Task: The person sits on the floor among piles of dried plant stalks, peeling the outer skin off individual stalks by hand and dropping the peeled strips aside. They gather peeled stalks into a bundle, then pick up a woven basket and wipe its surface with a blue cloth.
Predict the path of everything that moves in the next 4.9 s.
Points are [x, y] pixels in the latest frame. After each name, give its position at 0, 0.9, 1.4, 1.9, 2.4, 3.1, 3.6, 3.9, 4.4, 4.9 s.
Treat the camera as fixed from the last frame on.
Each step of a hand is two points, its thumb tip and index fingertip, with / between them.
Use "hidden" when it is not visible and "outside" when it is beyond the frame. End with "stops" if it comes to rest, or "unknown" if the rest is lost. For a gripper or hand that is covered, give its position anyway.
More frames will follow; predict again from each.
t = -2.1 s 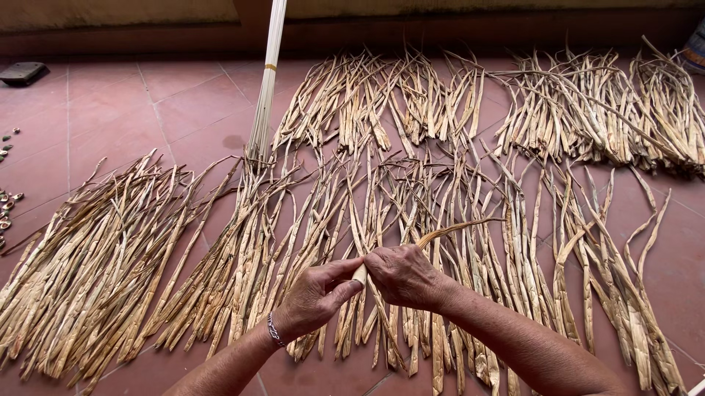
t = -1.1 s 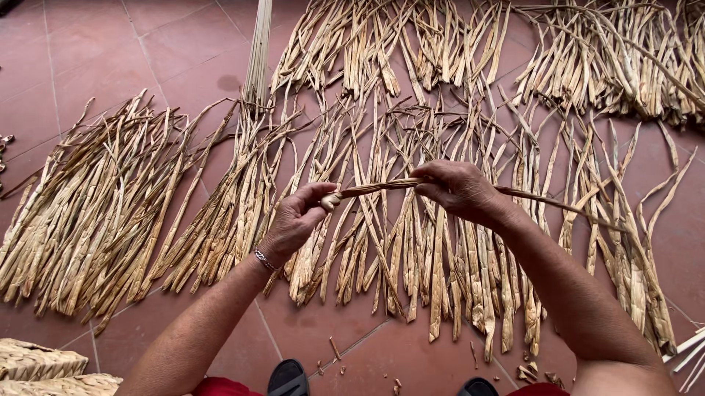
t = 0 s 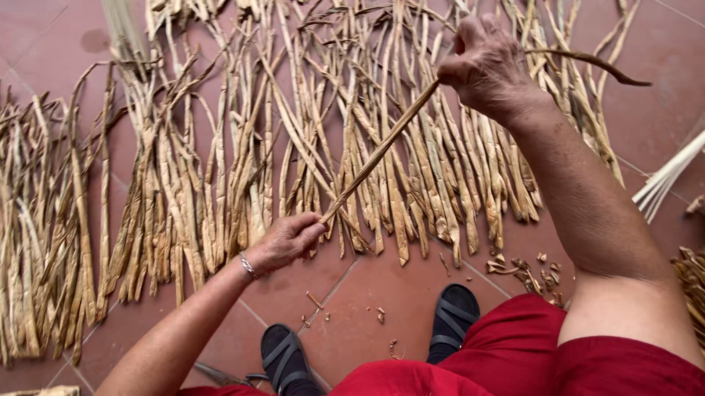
dried stalk with a dark tip: [438, 84] [474, 144] hidden hidden hidden hidden hidden hidden hidden hidden
bunch of thick dried stalks: [595, 123] [595, 123] [590, 120] [596, 108] [595, 133] [596, 121] [624, 122] [616, 125] [595, 112] [595, 112]
left hand: [320, 226]/[320, 234] [485, 210]/[483, 210] [468, 238]/[468, 231] [454, 241]/[455, 233] [452, 243]/[453, 236] [450, 243]/[451, 237] [449, 243]/[450, 237] [449, 244]/[450, 238] [453, 244]/[454, 237] [443, 249]/[447, 244]
right hand: [450, 74]/[458, 86] [471, 163]/[470, 163] [568, 158]/[576, 162] [573, 155]/[585, 147] [529, 171]/[540, 177] [573, 157]/[581, 163] [627, 165]/[622, 161] [620, 168]/[621, 164] [556, 188]/[562, 183] [549, 149]/[551, 148]

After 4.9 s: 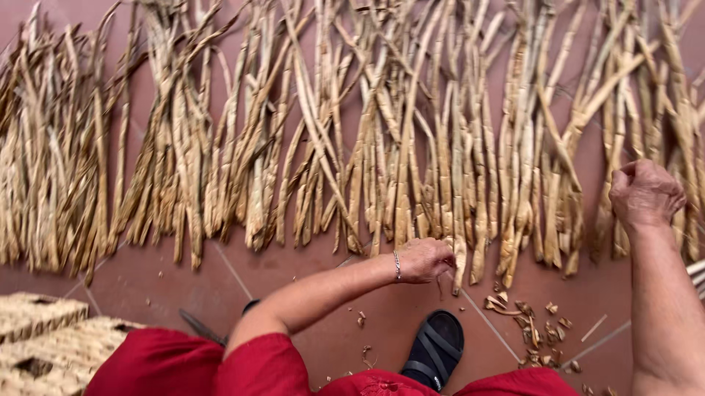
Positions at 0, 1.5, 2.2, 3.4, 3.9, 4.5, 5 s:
long tan dried stalk: hidden hidden hidden [133, 133] [111, 131] [85, 118] [175, 169]
small bunch of dried stalks: [154, 137] [154, 137] [155, 136] [72, 181] [72, 181] [72, 181] hidden
left hand: [446, 269]/[453, 263] [265, 209]/[263, 198] [178, 198]/[151, 184] [150, 199]/[150, 200] [130, 200]/[138, 197] [105, 181]/[104, 175] [117, 199]/[105, 185]
right hand: [612, 172]/[615, 171] [293, 240]/[289, 223] [300, 247]/[287, 213] [308, 246]/[299, 213] [307, 246]/[298, 212] [303, 247]/[293, 214] [194, 167]/[172, 136]

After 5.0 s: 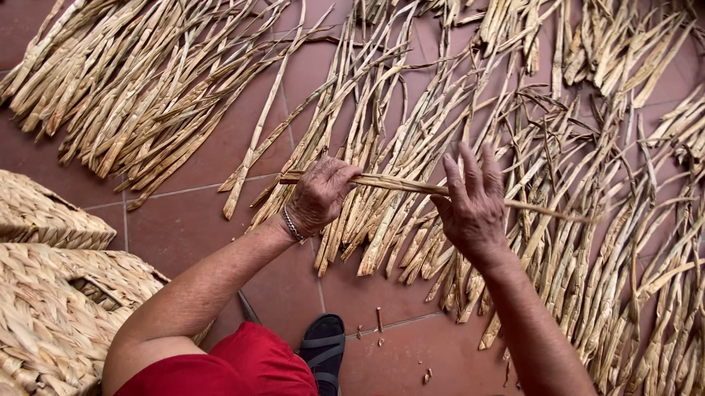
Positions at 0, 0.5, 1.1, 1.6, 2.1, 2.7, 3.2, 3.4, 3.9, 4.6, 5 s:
long tan dried stalk: [438, 190] [420, 222] [435, 238] [433, 240] [434, 242] [436, 256] [429, 248] [442, 237] [505, 229] [459, 234] [428, 226]
left hand: [353, 181]/[357, 166] [349, 205]/[362, 184] [383, 222]/[378, 218] [399, 257]/[394, 256] [397, 244]/[399, 234] [425, 278]/[436, 249] [418, 253]/[419, 245] [391, 229]/[400, 226] [361, 222]/[364, 222] [395, 241]/[393, 240] [361, 235]/[364, 224]
right hand: [440, 193]/[451, 165] [415, 225]/[411, 210] [427, 235]/[426, 227] [432, 236]/[431, 233] [428, 243]/[428, 238] [429, 254]/[431, 245] [419, 254]/[421, 245] [448, 237]/[448, 231] [483, 225]/[495, 225] [432, 242]/[432, 235] [458, 228]/[457, 222]

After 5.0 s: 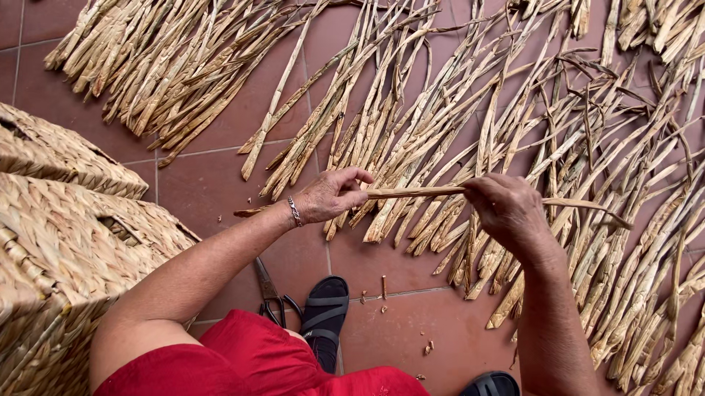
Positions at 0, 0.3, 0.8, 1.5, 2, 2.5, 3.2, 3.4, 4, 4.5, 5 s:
long tan dried stalk: [432, 191] [391, 184] [406, 195] [347, 195] [311, 235] [337, 233] [375, 211] [384, 179] [252, 90] [279, 58] [325, 44]
long pale dried stalk: [283, 80] [283, 80] [283, 80] [283, 80] [283, 80] [283, 80] [283, 80] [283, 80] [287, 68] [309, 57] [385, 136]
left hand: [362, 197]/[366, 186] [373, 187]/[374, 178] [375, 182]/[370, 178] [389, 176]/[388, 168] [408, 218]/[400, 214] [412, 220]/[422, 198] [393, 219]/[395, 213] [379, 211]/[378, 212] [258, 156]/[238, 144] [296, 140]/[297, 138] [340, 123]/[341, 134]
right hand: [465, 195]/[465, 188] [434, 207]/[427, 197] [427, 208]/[421, 208] [429, 190]/[427, 184] [419, 197]/[418, 190] [417, 198]/[417, 194] [433, 200]/[433, 200] [474, 162]/[477, 159] [395, 251]/[394, 240] [367, 230]/[365, 227] [369, 189]/[369, 187]

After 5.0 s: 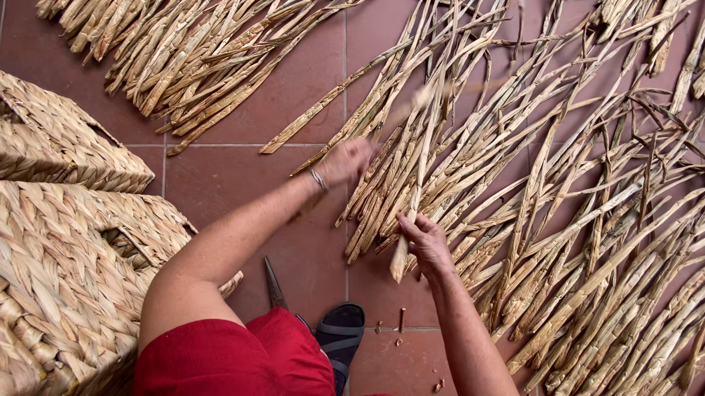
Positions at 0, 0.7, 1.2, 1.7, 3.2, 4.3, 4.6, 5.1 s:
long tan dried stalk: [419, 99] [287, 81] [292, 90] stops
long pale dried stalk: [424, 160] [425, 174] [535, 246] [616, 325] [668, 379] outside outside outside
left hand: [383, 145]/[379, 155] [273, 119]/[270, 95] [433, 239]/[438, 225] [422, 226]/[449, 198] [490, 292]/[486, 294] [508, 344]/[524, 298] [525, 349]/[559, 320] [532, 329]/[557, 313]
right hand: [401, 219]/[399, 214] [405, 257]/[402, 248] [451, 245]/[451, 237] [491, 246]/[486, 231] [555, 273]/[552, 265] [533, 301]/[537, 299] [536, 302]/[545, 293] [526, 301]/[541, 292]

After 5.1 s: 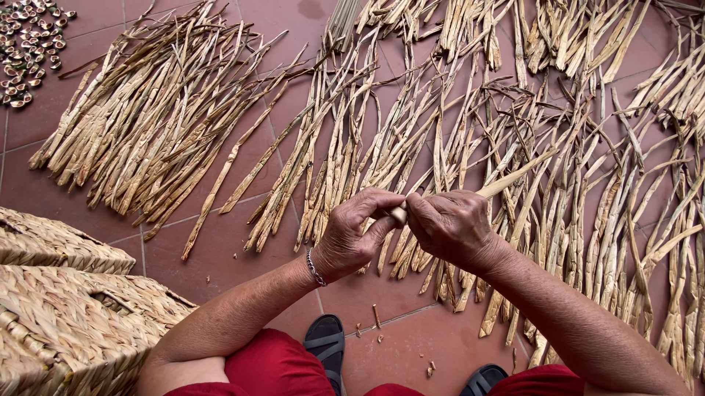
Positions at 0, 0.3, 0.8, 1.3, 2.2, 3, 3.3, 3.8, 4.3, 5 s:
long pale dried stalk: [446, 206] [453, 199] [485, 181] [444, 192] [410, 205] [416, 220] [415, 224] [410, 227] [482, 172] [369, 130]
left hand: [396, 221]/[402, 201] [381, 201]/[390, 193] [304, 151]/[312, 148] [377, 183]/[381, 161] [376, 197]/[373, 186] [404, 242]/[415, 211] [410, 237]/[418, 213] [400, 231]/[403, 226] [347, 198]/[348, 200] [321, 194]/[325, 203]
right hand: [400, 212]/[411, 205] [405, 203]/[409, 198] [471, 185]/[465, 177] [440, 201]/[440, 190] [422, 213]/[426, 212] [418, 222]/[424, 217] [415, 221]/[421, 215] [403, 229]/[414, 229] [486, 178]/[490, 178] [456, 127]/[453, 117]

